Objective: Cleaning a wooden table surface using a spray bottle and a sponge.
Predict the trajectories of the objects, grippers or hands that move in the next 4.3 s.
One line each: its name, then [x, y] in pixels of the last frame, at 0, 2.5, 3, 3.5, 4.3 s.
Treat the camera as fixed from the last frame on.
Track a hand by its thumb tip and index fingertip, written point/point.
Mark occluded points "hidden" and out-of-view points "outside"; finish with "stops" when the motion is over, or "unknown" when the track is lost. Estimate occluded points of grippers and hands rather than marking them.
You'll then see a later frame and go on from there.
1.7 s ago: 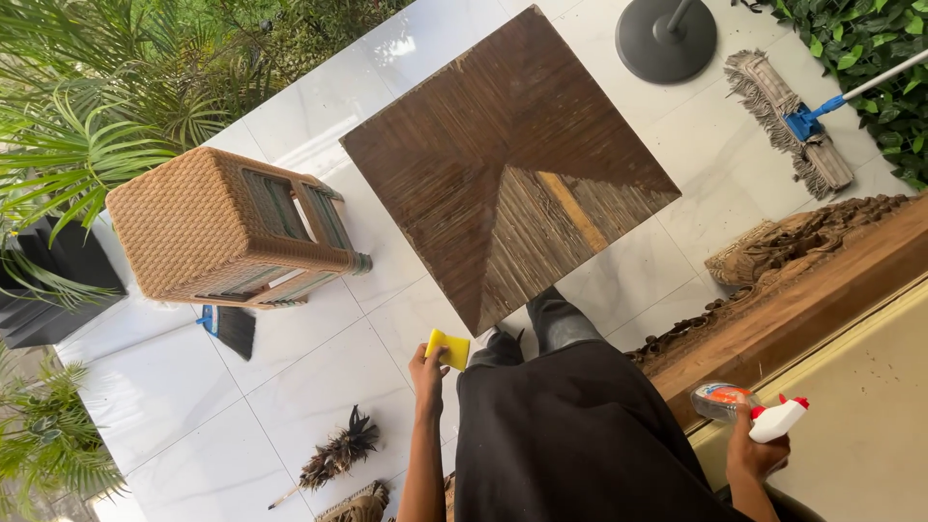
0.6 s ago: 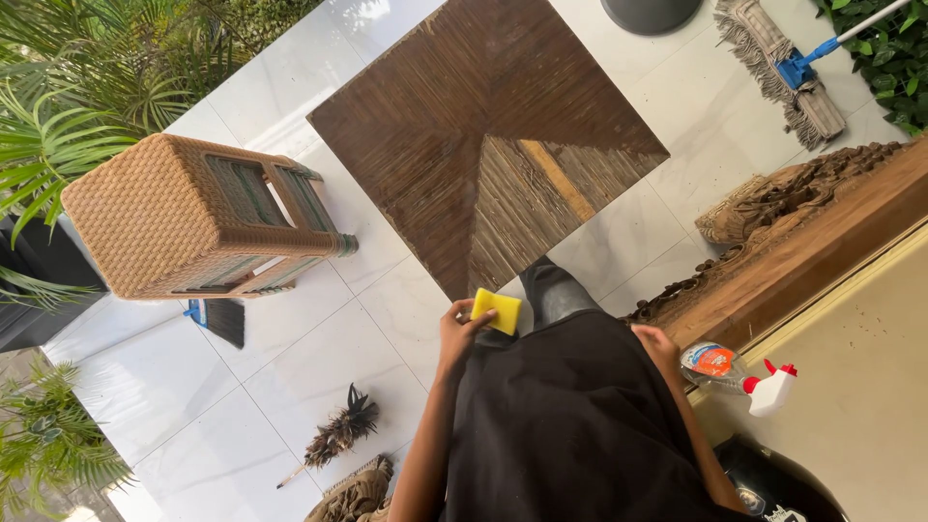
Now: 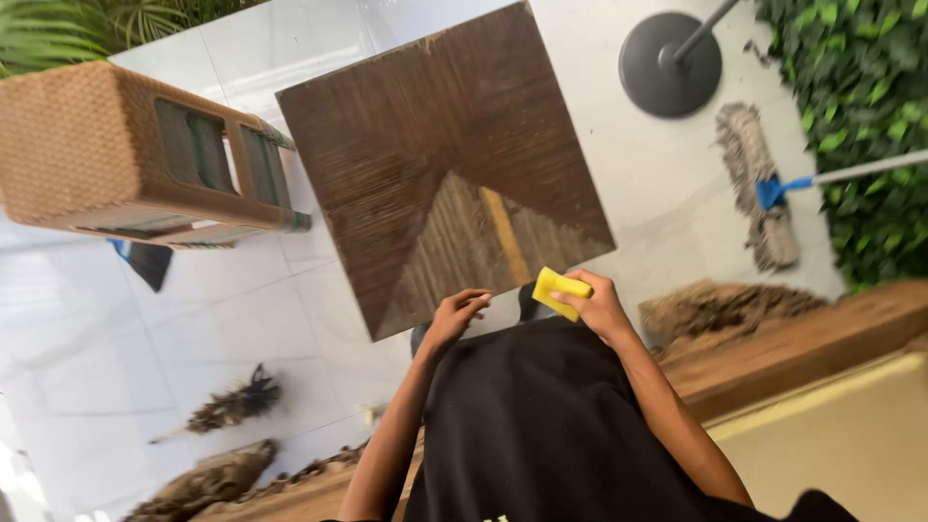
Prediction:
yellow sponge: [560, 293] hidden hidden hidden [598, 227]
left hand: [484, 300]/[489, 296] [549, 256]/[540, 267] [568, 252]/[548, 260] [577, 253]/[557, 261] [577, 254]/[558, 262]

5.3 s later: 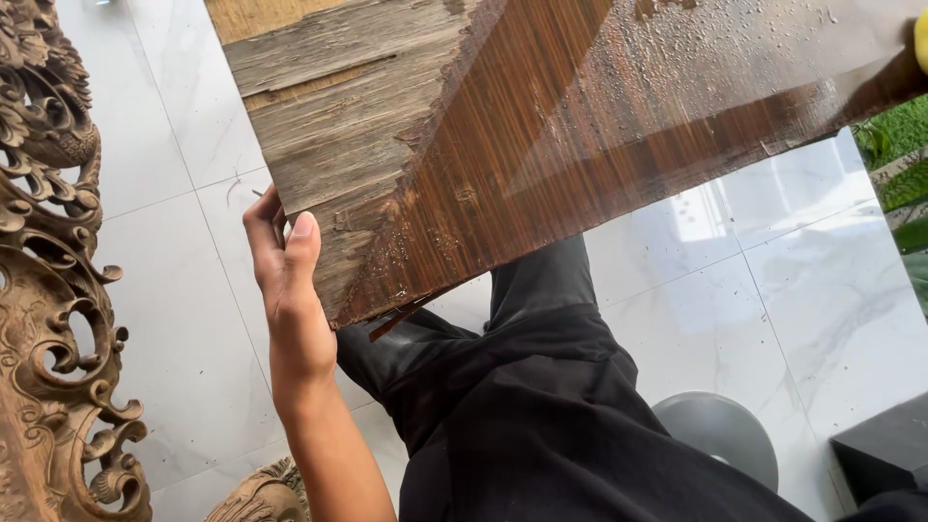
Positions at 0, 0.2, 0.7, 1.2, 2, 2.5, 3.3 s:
yellow sponge: [921, 41] [769, 113] [848, 102] outside [783, 27] outside outside
left hand: [301, 220]/[291, 180] [299, 216]/[293, 176] [304, 222]/[297, 187] [296, 214]/[293, 175] [301, 225]/[297, 183] [314, 215]/[304, 176] [452, 152]/[371, 96]
right hand: [880, 117]/[875, 103] [779, 160]/[762, 141] [873, 120]/[840, 110] [865, 48]/[837, 21] [790, 77]/[756, 44] [729, 72]/[675, 52] outside

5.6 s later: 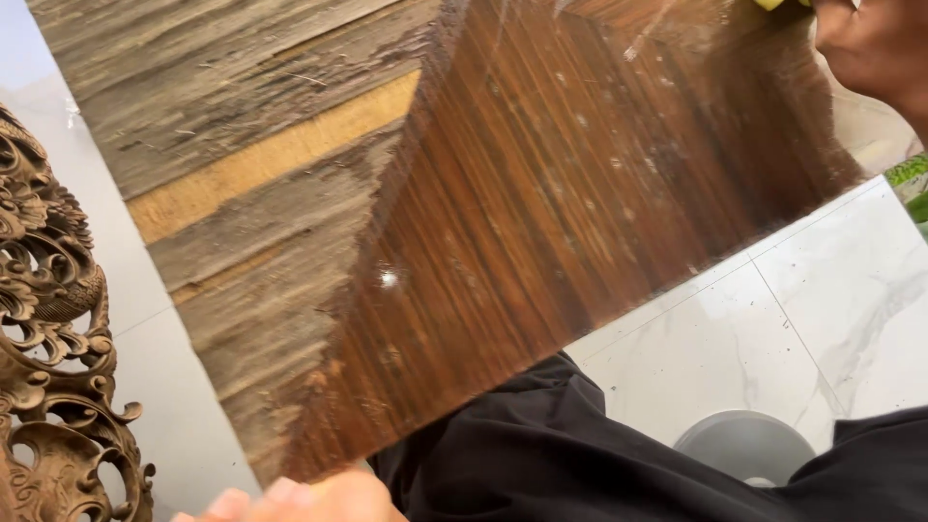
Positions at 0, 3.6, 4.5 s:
left hand: [334, 418]/[295, 415] [329, 369]/[328, 372] [582, 248]/[565, 254]

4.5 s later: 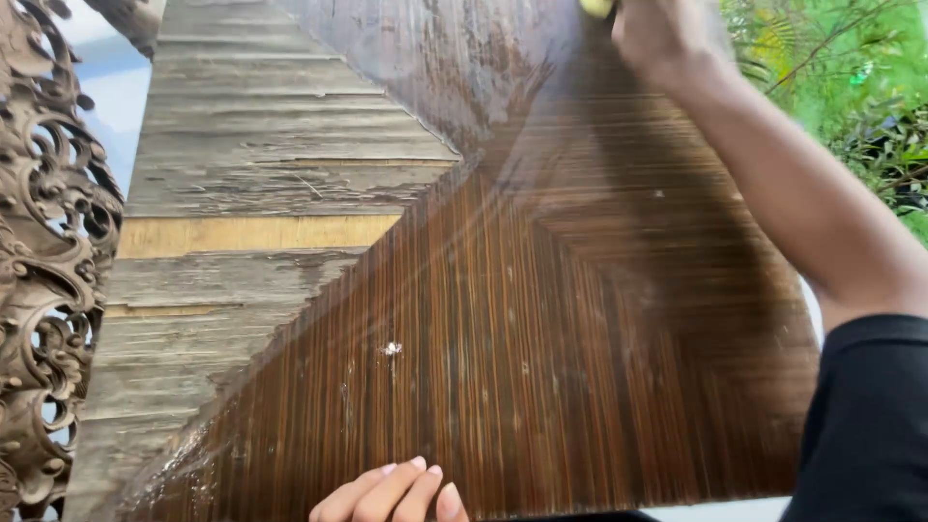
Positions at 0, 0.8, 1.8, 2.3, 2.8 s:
yellow sponge: [596, 7] [570, 161] hidden hidden [384, 360]
left hand: [448, 470]/[432, 468] [445, 449]/[439, 453] [445, 477]/[441, 458] [428, 460]/[429, 449] [419, 460]/[417, 453]
right hand: [608, 28]/[583, 18] [605, 188]/[561, 167] unknown

